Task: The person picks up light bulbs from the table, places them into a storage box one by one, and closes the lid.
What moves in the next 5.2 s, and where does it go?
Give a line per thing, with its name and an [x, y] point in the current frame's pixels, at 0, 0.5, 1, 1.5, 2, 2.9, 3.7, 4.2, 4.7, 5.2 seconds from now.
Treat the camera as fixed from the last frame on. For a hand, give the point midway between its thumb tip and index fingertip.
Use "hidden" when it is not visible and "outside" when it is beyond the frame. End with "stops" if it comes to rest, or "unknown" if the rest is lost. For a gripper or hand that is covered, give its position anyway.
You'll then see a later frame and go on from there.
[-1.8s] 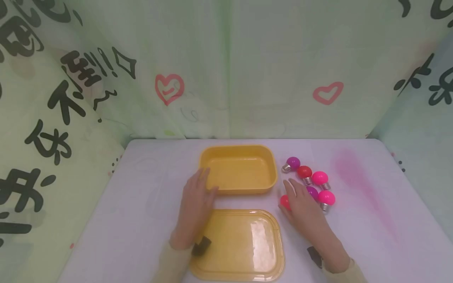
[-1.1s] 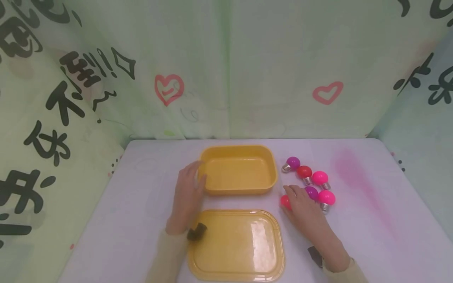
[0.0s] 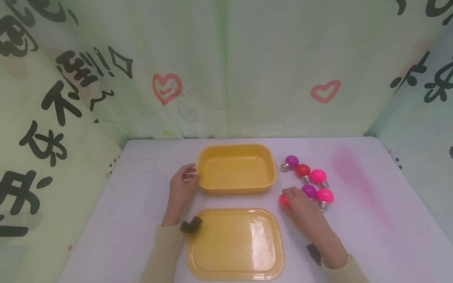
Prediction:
bright pinkish-red light bulb: [285, 201] [284, 201] [286, 199] [281, 191] [276, 185] [250, 172] [235, 168] [226, 167] [218, 171] [213, 172]
right hand: [287, 202] [285, 201] [286, 199] [283, 191] [277, 184] [252, 170] [236, 166] [227, 165] [221, 169] [217, 171]

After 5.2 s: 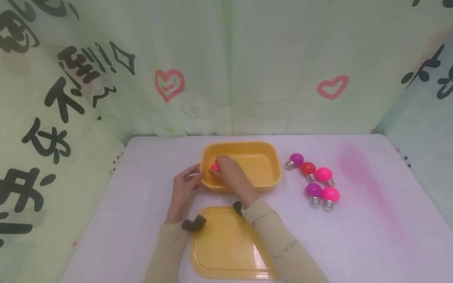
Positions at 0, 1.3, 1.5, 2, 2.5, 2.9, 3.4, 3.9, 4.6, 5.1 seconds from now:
right hand: [220, 169] [228, 161] [233, 160] [242, 157] [255, 155] [265, 155] [278, 155] [288, 152] [297, 149] [299, 152]

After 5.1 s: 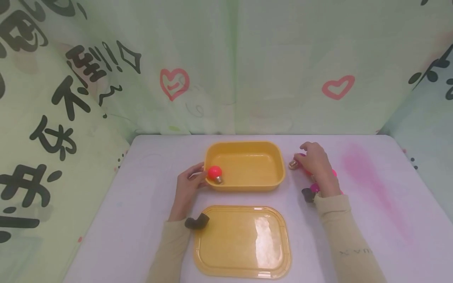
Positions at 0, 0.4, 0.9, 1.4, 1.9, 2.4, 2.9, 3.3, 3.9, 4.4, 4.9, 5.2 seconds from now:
purple light bulb: [299, 160] [298, 159] [298, 157] [295, 151] [289, 151] [276, 153] [260, 159] [251, 163] [239, 168] [233, 170] stops
right hand: [303, 152] [301, 155] [300, 153] [297, 149] [291, 149] [278, 155] [262, 159] [254, 161] [241, 167] [236, 168] [232, 168] [232, 167]

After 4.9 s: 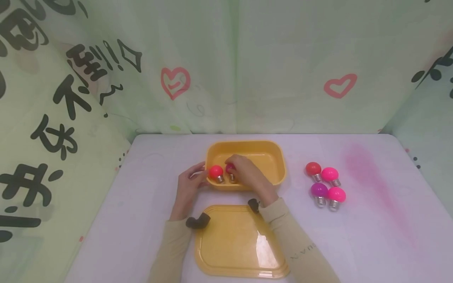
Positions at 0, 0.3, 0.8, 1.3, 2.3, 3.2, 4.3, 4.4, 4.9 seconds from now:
purple light bulb: [231, 171] [233, 170] [238, 172] [244, 174] stops
right hand: [233, 167] [233, 166] [236, 165] [246, 163] [268, 164] [293, 163] [311, 166] stops

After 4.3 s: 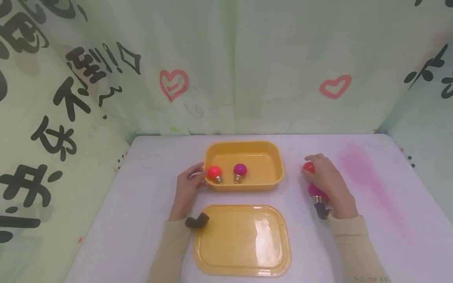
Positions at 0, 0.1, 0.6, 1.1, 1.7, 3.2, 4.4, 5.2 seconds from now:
red light bulb: [309, 168] [309, 168] [308, 169] [305, 164] [296, 159] [257, 165] [248, 170] [248, 170]
right hand: [308, 166] [309, 166] [308, 169] [306, 165] [297, 160] [260, 164] [254, 165] [267, 164]

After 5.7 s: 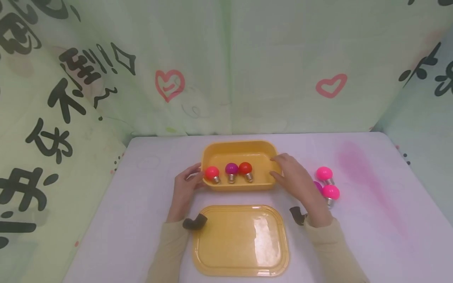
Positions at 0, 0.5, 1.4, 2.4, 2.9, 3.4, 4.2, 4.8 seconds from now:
purple light bulb: [319, 187] [319, 187] [319, 187] [312, 187] [305, 175] [293, 168] [271, 164] [263, 168]
right hand: [276, 166] [290, 171] [305, 180] [309, 186] [301, 174] [290, 165] [269, 162] [262, 167]

